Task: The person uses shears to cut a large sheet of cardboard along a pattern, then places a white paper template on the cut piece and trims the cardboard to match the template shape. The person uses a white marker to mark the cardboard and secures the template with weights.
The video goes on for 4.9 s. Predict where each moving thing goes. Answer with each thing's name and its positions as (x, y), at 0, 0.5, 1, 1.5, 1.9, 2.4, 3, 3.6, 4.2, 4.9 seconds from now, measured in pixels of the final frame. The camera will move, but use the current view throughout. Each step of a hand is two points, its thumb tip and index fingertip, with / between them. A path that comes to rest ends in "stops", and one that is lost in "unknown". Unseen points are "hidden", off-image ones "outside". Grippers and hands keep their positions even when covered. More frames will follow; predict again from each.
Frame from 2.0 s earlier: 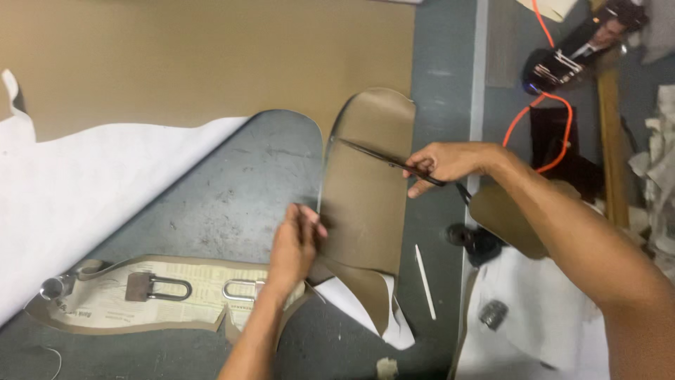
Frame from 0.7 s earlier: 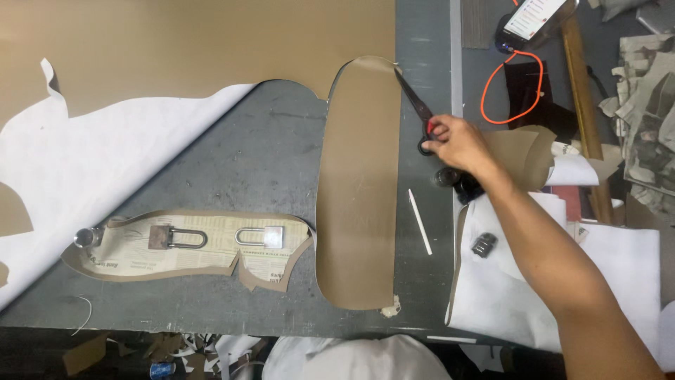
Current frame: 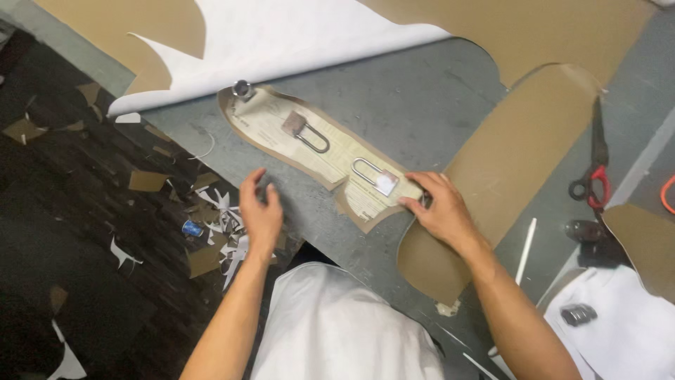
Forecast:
silver padlock: (377, 177) (360, 182) (466, 261) (431, 327) stops
rusty brown padlock: (303, 131) (303, 131) (303, 131) (303, 131) (303, 131) (321, 154) (381, 212) (381, 208) stops
shiny metal socket weight: (244, 91) (227, 106) (329, 78) (375, 169) stops
white marker pencil: (525, 251) (525, 251) (525, 251) (492, 233) (429, 192) (353, 141) (413, 208) (434, 185) (457, 161) (424, 217)
newspaper pattern: (322, 151) (322, 151) (322, 151) (322, 151) (322, 151) (323, 156) (345, 199) (366, 132) (334, 207) (331, 185)
notched tan cutout with white back: (320, 156) (320, 156) (320, 156) (320, 156) (320, 156) (322, 165) (322, 203) (265, 91) (297, 164) (321, 172)
left hand: (271, 185)/(262, 169) (240, 109)/(227, 91) (340, 99)/(333, 78) (296, 132)/(287, 111) (264, 185)/(242, 172) (289, 164)/(271, 157) (305, 201)/(291, 165) (273, 187)/(291, 110) (321, 142)/(336, 64) (302, 185)/(307, 174)
right hand: (403, 201)/(408, 177) (357, 193)/(366, 167) (449, 266)/(475, 256) (471, 256)/(486, 248) (400, 175)/(414, 160) (327, 170)/(340, 145) (373, 215)/(401, 210) (361, 175)/(384, 155) (425, 185)/(451, 160) (393, 230)/(402, 208)

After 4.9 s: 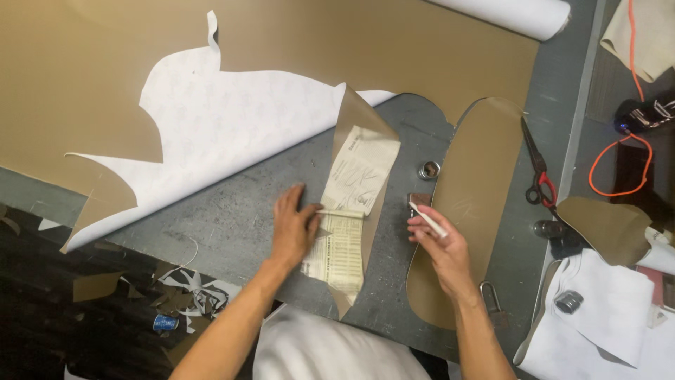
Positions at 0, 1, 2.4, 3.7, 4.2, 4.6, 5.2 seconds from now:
white marker pencil: (428, 220) (375, 181) (391, 202) (409, 276) (360, 275) (500, 305) (473, 282)
newspaper pattern: (346, 211) (279, 170) (279, 170) (285, 189) (319, 267) (434, 293) outside
left hand: (320, 218)/(321, 207) (357, 200)/(357, 155) (356, 212)/(371, 155) (285, 216)/(286, 182) (311, 253)/(321, 246) (381, 297)/(383, 276) (371, 331)/(366, 314)
right hand: (422, 233)/(420, 214) (366, 175)/(366, 164) (378, 195)/(377, 189) (400, 251)/(397, 239) (328, 315)/(343, 236) (470, 293)/(474, 283) outside

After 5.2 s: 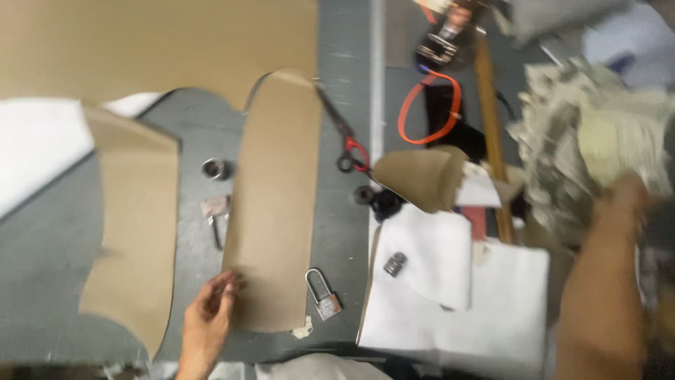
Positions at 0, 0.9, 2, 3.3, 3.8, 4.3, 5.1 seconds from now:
white marker pencil: (300, 213) (236, 180) hidden (156, 139) (115, 148) (140, 130) outside
notched tan cutout with white back: (137, 222) (137, 222) outside (115, 154) (131, 174) (141, 187) (171, 177)
large tan sheet with white back: (137, 47) outside outside outside outside outside outside
left hand: (232, 287)/(233, 272) outside (73, 352)/(101, 307) (49, 243)/(25, 210) (40, 286)/(38, 260) (6, 247)/outside outside
right hand: (593, 152)/(619, 154) (216, 183)/(224, 167) outside (127, 150)/(152, 120) (96, 168)/(95, 126) (118, 149)/(124, 112) outside

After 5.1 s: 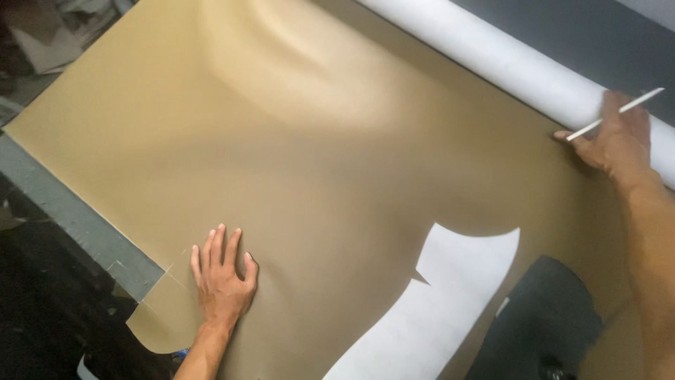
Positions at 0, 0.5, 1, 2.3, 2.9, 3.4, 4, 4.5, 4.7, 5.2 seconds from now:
white marker pencil: (615, 114) (618, 81) (567, 112) outside outside outside outside (527, 378) (527, 322) outside
notched tan cutout with white back: (432, 311) (432, 311) (432, 311) (432, 311) (439, 331) stops
large tan sheet with white back: (316, 174) (342, 151) (336, 170) (243, 276) (314, 280) stops
left hand: (248, 263)/(237, 236) (238, 248)/(230, 221) (241, 236)/(233, 211) (334, 366)/(354, 333) (395, 361)/(423, 327) (409, 345)/(435, 320) (417, 339)/(445, 318) (407, 338)/(438, 314) stops
right hand: (555, 141)/(605, 111) (566, 101)/(610, 79) (542, 118)/(577, 108) outside outside outside outside (506, 366)/(522, 347) (522, 314)/(534, 301) outside

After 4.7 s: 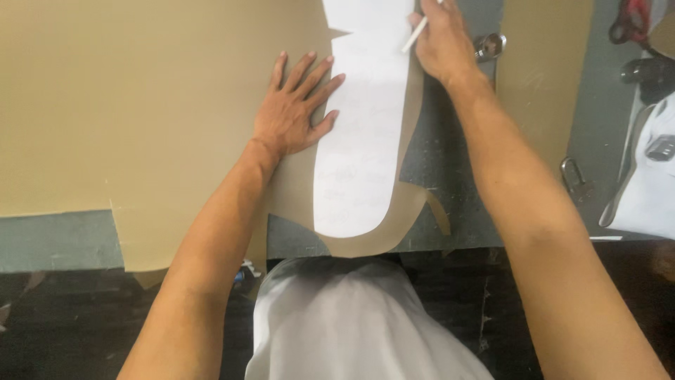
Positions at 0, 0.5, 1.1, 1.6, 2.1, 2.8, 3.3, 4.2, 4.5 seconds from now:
silver padlock: (574, 179) (574, 179) (574, 175) (584, 177) (366, 166) (358, 206) stops
rusty brown padlock: (480, 109) (480, 109) (480, 109) (480, 109) (480, 109) (448, 83) (368, 108) (364, 134) (364, 134)
shiny metal socket weight: (488, 47) (488, 47) (488, 47) (488, 47) (488, 47) (488, 47) (488, 47) outside (376, 17)
white marker pencil: (420, 26) (443, 193) (592, 204) (594, 210) (388, 193) (476, 62) (392, 65) outside outside
left hand: (335, 113)/(342, 74) (333, 117)/(341, 79) (342, 117)/(347, 73) (345, 156)/(348, 115) (344, 156)/(347, 112) (331, 138)/(328, 105) (353, 49)/(357, 14) (349, 45)/(342, 10) (352, 53)/(345, 19)
right hand: (412, 21)/(415, 1) (434, 192)/(441, 168) (565, 187)/(589, 180) (569, 194)/(590, 186) (358, 190)/(372, 171) (448, 88)/(457, 58) (367, 107)/(377, 76) (410, 9)/outside (421, 18)/outside

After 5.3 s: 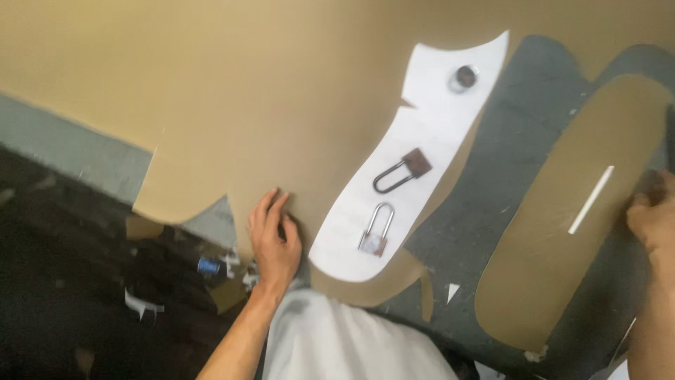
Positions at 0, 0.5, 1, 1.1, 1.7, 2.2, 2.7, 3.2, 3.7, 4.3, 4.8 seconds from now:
red and black shears: (669, 153) (567, 210) (439, 281) (414, 295) (261, 292) (269, 280) (270, 277) (276, 273) (284, 258) (296, 242) (304, 220)
left hand: (288, 212)/(288, 191) (288, 260)/(284, 243) (263, 233)/(272, 225) (263, 215)/(274, 206) (272, 205)/(302, 216) (281, 210)/(304, 216) (282, 209)/(306, 215) (289, 220)/(322, 177) (290, 222)/(319, 164) (289, 221)/(318, 159) (287, 218)/(316, 158)

